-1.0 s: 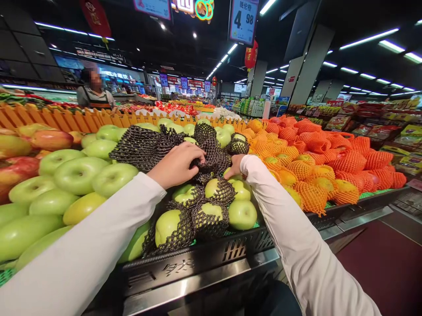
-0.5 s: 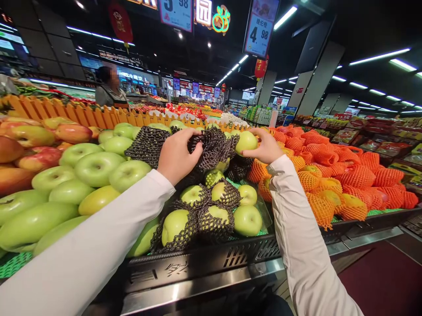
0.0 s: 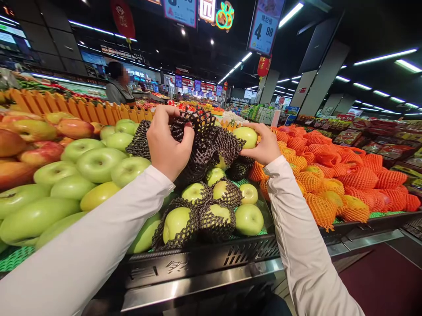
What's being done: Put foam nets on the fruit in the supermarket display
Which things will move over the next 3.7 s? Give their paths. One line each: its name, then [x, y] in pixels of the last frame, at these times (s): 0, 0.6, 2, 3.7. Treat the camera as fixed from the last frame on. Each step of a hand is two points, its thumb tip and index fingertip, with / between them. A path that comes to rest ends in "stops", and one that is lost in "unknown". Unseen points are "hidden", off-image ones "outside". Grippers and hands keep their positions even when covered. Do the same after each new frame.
green apple: [245, 138] [260, 129] [214, 169] [213, 171]
black foam net: hidden hidden [196, 127] [213, 169]
bunch of black foam nets: [201, 142] [191, 138] [187, 140] hidden
left hand: [189, 127]/[185, 113] [188, 116]/[181, 121] [190, 116]/[182, 112] [208, 155]/[200, 165]
right hand: [239, 150]/[242, 127] [242, 137]/[251, 113] [211, 180]/[209, 162] [212, 158]/[223, 161]

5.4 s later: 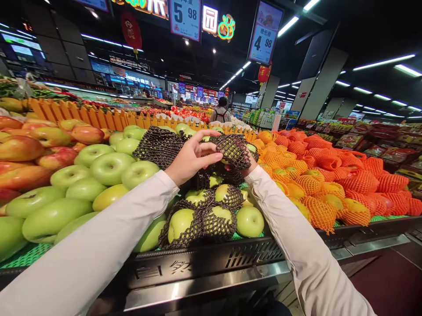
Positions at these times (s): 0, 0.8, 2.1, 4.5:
green apple: [236, 154] [226, 147] [286, 140] hidden
green apple: [247, 197] [247, 197] [254, 197] [217, 167]
black foam net: [232, 150] [227, 141] [295, 139] hidden
left hand: [224, 156]/[219, 137] [220, 145]/[219, 142] [260, 209]/[238, 193] [222, 179]/[216, 161]

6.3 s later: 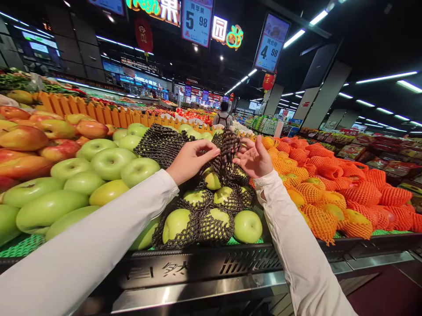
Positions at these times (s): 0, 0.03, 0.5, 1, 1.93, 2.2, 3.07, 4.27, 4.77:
green apple: [212, 178] [212, 178] [212, 178] [212, 178] [221, 164] [219, 164] [274, 150] [305, 146] [248, 224]
green apple: [247, 226] [247, 226] [247, 226] [247, 226] [247, 226] [247, 226] [249, 228] [218, 178] [219, 177]
black foam net: [226, 153] [227, 149] [223, 135] [217, 169] [221, 153] [219, 154] [276, 150] [320, 138] [245, 223]
left hand: [222, 151]/[216, 155] [222, 150]/[215, 153] [203, 131]/[200, 138] [207, 162]/[209, 160] [213, 151]/[215, 143] [216, 151]/[216, 138] [248, 244]/[261, 221] [226, 187]/[227, 170] [224, 187]/[227, 170]
right hand: [253, 136]/[234, 139] [249, 137]/[233, 141] [244, 142]/[241, 144] [218, 163]/[226, 166] [215, 164]/[223, 149] [219, 152]/[215, 156] [284, 137]/[274, 137] [304, 151]/[313, 137] [240, 237]/[241, 210]

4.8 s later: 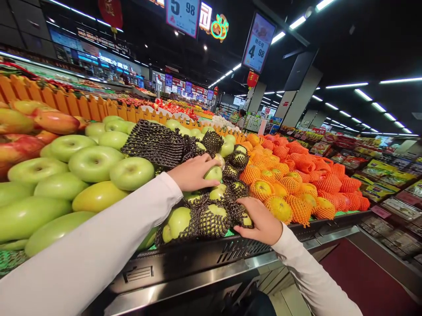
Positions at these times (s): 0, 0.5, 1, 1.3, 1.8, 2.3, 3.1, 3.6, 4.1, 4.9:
green apple: [213, 174] [212, 174] [212, 174] [212, 174] [212, 174] [216, 168] [216, 180] [212, 186] [209, 190] [235, 153]
bunch of black foam nets: [191, 148] [191, 148] [191, 148] [191, 148] [191, 148] [191, 148] [191, 148] [191, 148] [191, 148] [208, 160]
left hand: [220, 183]/[221, 167] [219, 183]/[221, 166] [219, 183]/[221, 167] [219, 183]/[221, 167] [219, 183]/[221, 166] [217, 180]/[220, 160] [221, 190]/[221, 170] [217, 203]/[217, 180] [213, 181]/[212, 179] [203, 146]/[198, 142]
right hand: [235, 227]/[235, 203] [241, 222]/[235, 217] [243, 221]/[240, 202] [251, 222]/[242, 208] [237, 225]/[232, 225] [240, 195]/[242, 179] [248, 147]/[247, 148] [237, 146]/[238, 150] [217, 193]/[216, 176] [228, 150]/[238, 148]

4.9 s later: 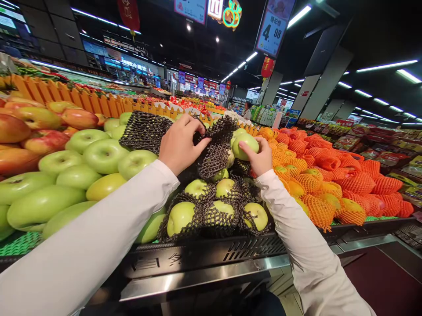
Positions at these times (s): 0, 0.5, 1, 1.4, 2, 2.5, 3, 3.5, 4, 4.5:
green apple: [245, 147] [231, 155] [224, 163] [219, 169] [215, 168] stops
black foam net: hidden [202, 119] [220, 133] [210, 147] [204, 126] [223, 142] [218, 162] [213, 168] [215, 172] [212, 173]
bunch of black foam nets: [214, 154] [215, 199] stops
left hand: [209, 138]/[204, 135] [198, 125]/[193, 126] [206, 134]/[205, 118] [219, 159]/[216, 155] [210, 132]/[199, 129] [223, 147]/[219, 141] [209, 157]/[214, 157] [200, 164]/[207, 164] [201, 166]/[208, 166] [204, 165]/[210, 160]
right hand: [236, 143]/[248, 142] [222, 159]/[232, 149] unknown

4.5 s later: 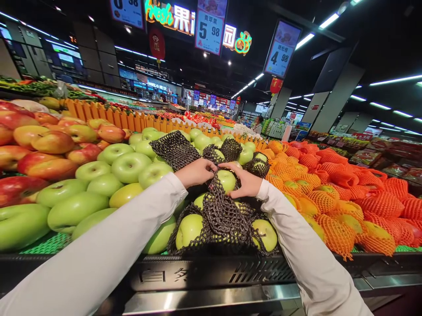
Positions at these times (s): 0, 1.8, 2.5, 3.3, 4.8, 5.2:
green apple: [225, 183] [271, 153] [276, 153] [284, 153] [280, 151] [277, 151]
black foam net: [221, 186] [271, 154] [276, 153] [281, 155] [276, 154] [274, 154]
bunch of black foam nets: [224, 215] [228, 212] [203, 153] [203, 125] [195, 140] [197, 136]
stack of black foam nets: [175, 149] [175, 149] [170, 149] [149, 147] hidden hidden
left hand: [214, 178]/[219, 174] [227, 216]/[233, 199] [219, 172]/[221, 166] [202, 123]/[201, 119] unknown
right hand: [227, 196]/[217, 168] [289, 147]/[268, 149] [295, 146]/[273, 146] [297, 152]/[279, 149] [293, 149]/[275, 148] [291, 149]/[273, 148]

